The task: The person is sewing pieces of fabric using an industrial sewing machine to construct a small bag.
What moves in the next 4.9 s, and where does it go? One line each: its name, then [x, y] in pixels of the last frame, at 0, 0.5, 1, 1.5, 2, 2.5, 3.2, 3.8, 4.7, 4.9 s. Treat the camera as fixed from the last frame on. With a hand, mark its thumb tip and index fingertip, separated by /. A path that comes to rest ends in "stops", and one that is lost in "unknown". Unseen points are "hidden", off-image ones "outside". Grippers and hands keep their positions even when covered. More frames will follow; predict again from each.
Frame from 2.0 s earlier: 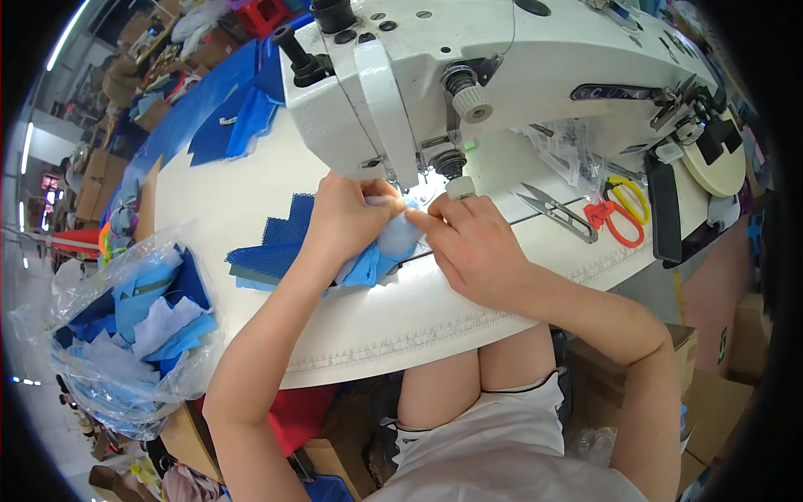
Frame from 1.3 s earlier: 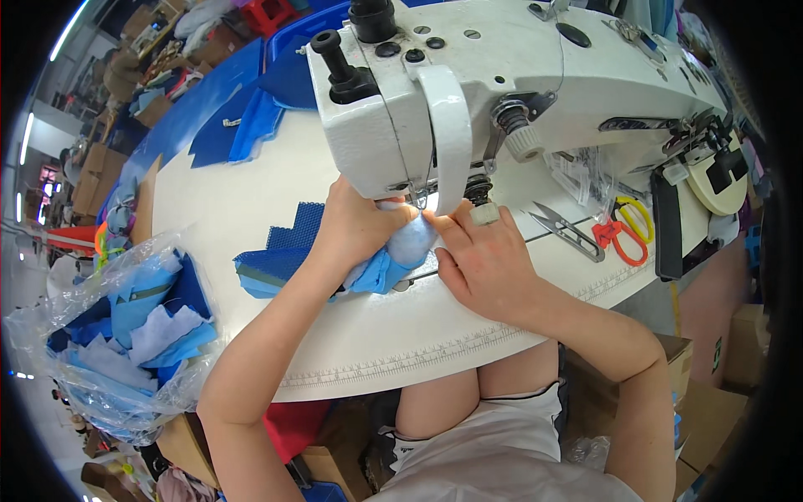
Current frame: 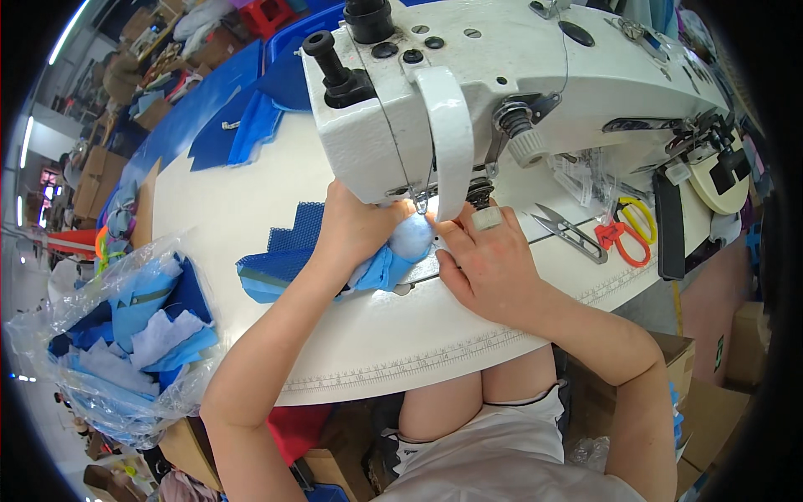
blue padded fabric bag piece with navy mesh: [364, 269] [361, 263] [359, 268] [351, 264] [347, 257] [343, 250] [339, 245] [327, 259] [325, 288] [310, 319]
left hand: [401, 207]/[401, 189] [405, 208]/[395, 177] [411, 221]/[396, 183] [410, 221]/[399, 181] [407, 217]/[397, 181] [404, 211]/[394, 170] [397, 183]/[398, 146] [383, 211]/[373, 176] [351, 237]/[334, 217] [358, 356]/[310, 254]
right hand: [448, 259]/[442, 224] [449, 259]/[440, 223] [451, 260]/[439, 225] [451, 260]/[437, 228] [451, 258]/[437, 222] [451, 257]/[438, 220] [451, 258]/[438, 220] [451, 258]/[436, 221] [448, 263]/[437, 228] [444, 280]/[426, 242]

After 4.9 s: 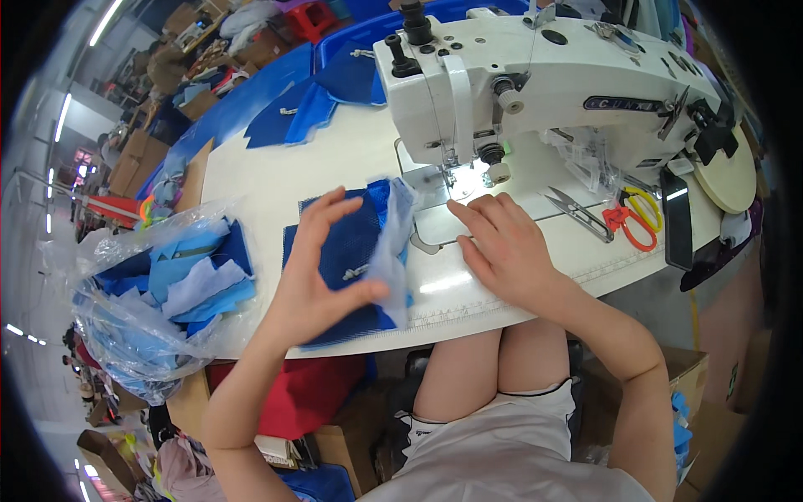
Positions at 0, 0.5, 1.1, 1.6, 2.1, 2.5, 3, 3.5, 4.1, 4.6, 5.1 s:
blue padded fabric bag piece with navy mesh: [351, 257] [333, 264] [385, 321] [394, 329] [398, 331] [406, 337] [407, 338] [406, 337] [416, 353] [415, 350] [287, 289]
left hand: [389, 295]/[358, 205] [383, 347]/[356, 297] [320, 290]/[328, 268] [371, 286]/[367, 271] [398, 299]/[380, 271] [395, 326]/[396, 295] [355, 308]/[359, 295] [353, 290]/[370, 297] [407, 326]/[407, 315] [410, 320]/[404, 318] [398, 277]/[395, 271]
right hand: [468, 244]/[454, 208] [396, 277]/[376, 273] [372, 292]/[356, 296] [412, 284]/[420, 285] [413, 289]/[418, 285] [429, 284]/[425, 294] [427, 315]/[433, 310] [449, 287]/[433, 284] [434, 311]/[416, 246] [417, 305]/[438, 224] [404, 300]/[405, 283]

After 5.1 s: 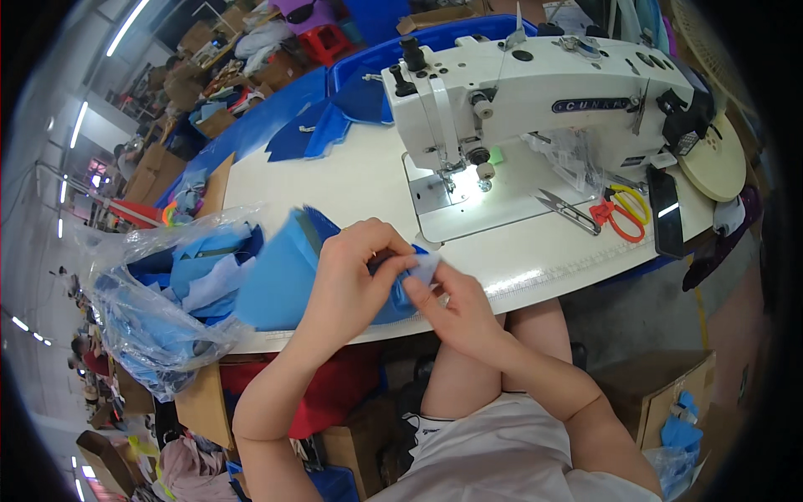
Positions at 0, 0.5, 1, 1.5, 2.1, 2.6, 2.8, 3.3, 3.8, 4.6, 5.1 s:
blue padded fabric bag piece with navy mesh: [307, 274] [386, 310] [373, 323] [324, 292] [331, 277] [339, 278] [341, 281] [395, 281] [406, 302] [407, 303] [399, 300]
left hand: [403, 264]/[401, 257] [419, 266]/[416, 264] [407, 293]/[410, 286] [404, 288]/[413, 272] [420, 275]/[411, 272] [430, 271]/[411, 270] [434, 264]/[416, 270] [437, 278]/[416, 279] [436, 269]/[429, 260] [437, 268]/[431, 262] [430, 257]/[426, 255]
right hand: [409, 285]/[411, 274] [438, 271]/[437, 265] [432, 287]/[433, 265] [434, 292]/[434, 278] [443, 268]/[447, 268] [440, 255]/[442, 257] [442, 252]/[444, 256] [445, 255]/[447, 256] [451, 256]/[453, 258] [454, 257]/[456, 256] [450, 253]/[446, 248]

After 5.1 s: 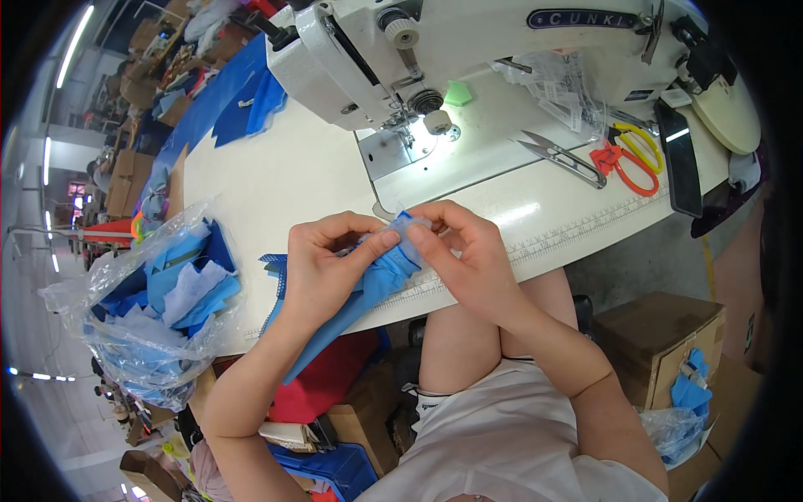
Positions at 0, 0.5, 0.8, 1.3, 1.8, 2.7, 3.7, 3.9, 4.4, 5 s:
blue padded fabric bag piece with navy mesh: [359, 295] [361, 290] [348, 262] [348, 234] [353, 232] [356, 223] [351, 215] [350, 216] [350, 210] [352, 205]
left hand: [391, 236]/[387, 232] [395, 236]/[391, 232] [386, 201]/[383, 201] [391, 175]/[391, 172] [398, 171]/[388, 171] [407, 162]/[393, 154] [404, 159]/[400, 139] [404, 159]/[399, 138] [405, 161]/[403, 141] [399, 151]/[397, 128]
right hand: [412, 231]/[409, 223] [417, 221]/[413, 227] [422, 207]/[418, 197] [454, 215]/[421, 184] [452, 218]/[418, 180] [447, 216]/[430, 178] [450, 212]/[429, 167] [449, 212]/[428, 166] [450, 212]/[428, 167] [448, 206]/[436, 167]

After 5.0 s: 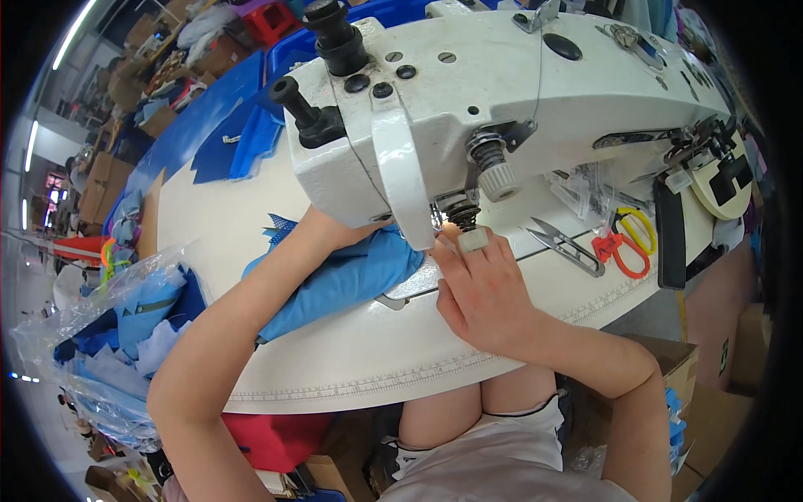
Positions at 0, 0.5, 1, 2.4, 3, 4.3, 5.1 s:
blue padded fabric bag piece with navy mesh: [345, 276] [303, 270] [310, 259] [295, 238] [292, 240] [330, 403] [400, 371]
left hand: [395, 217]/[395, 190] [402, 305]/[408, 243] [397, 289]/[414, 247] [383, 263]/[400, 225] [381, 259]/[397, 222] [349, 334]/[365, 321] [370, 430]/[340, 321]
right hand: [448, 288]/[440, 248] [451, 284]/[447, 258] [453, 277]/[447, 251] [446, 278]/[424, 235] [448, 281]/[437, 246] [390, 362]/[397, 334] [448, 311]/[447, 297]

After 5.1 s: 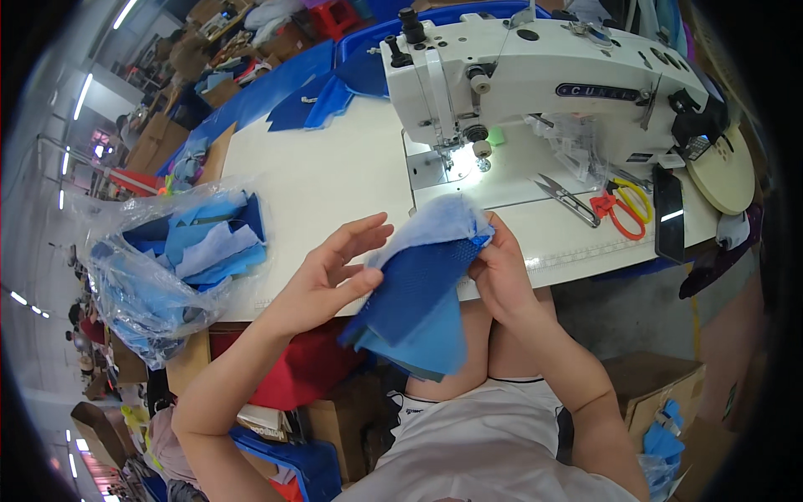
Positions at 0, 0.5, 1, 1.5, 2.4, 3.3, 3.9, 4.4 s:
blue padded fabric bag piece with navy mesh: [420, 282] [415, 316] [460, 335] [442, 349] [439, 310] [437, 315] [305, 247] [369, 230]
left hand: [388, 298]/[381, 217] [396, 269]/[415, 226] [412, 265]/[415, 267] [413, 263]/[427, 267] [369, 242]/[380, 232] [398, 289]/[398, 269] [315, 263]/[298, 258] [303, 266]/[327, 243]
right hand: [465, 234]/[466, 223] [424, 278]/[440, 234] [438, 271]/[434, 282] [446, 262]/[447, 271] [506, 201]/[489, 221] [474, 212]/[479, 218] [389, 299]/[380, 299] [443, 216]/[417, 221]

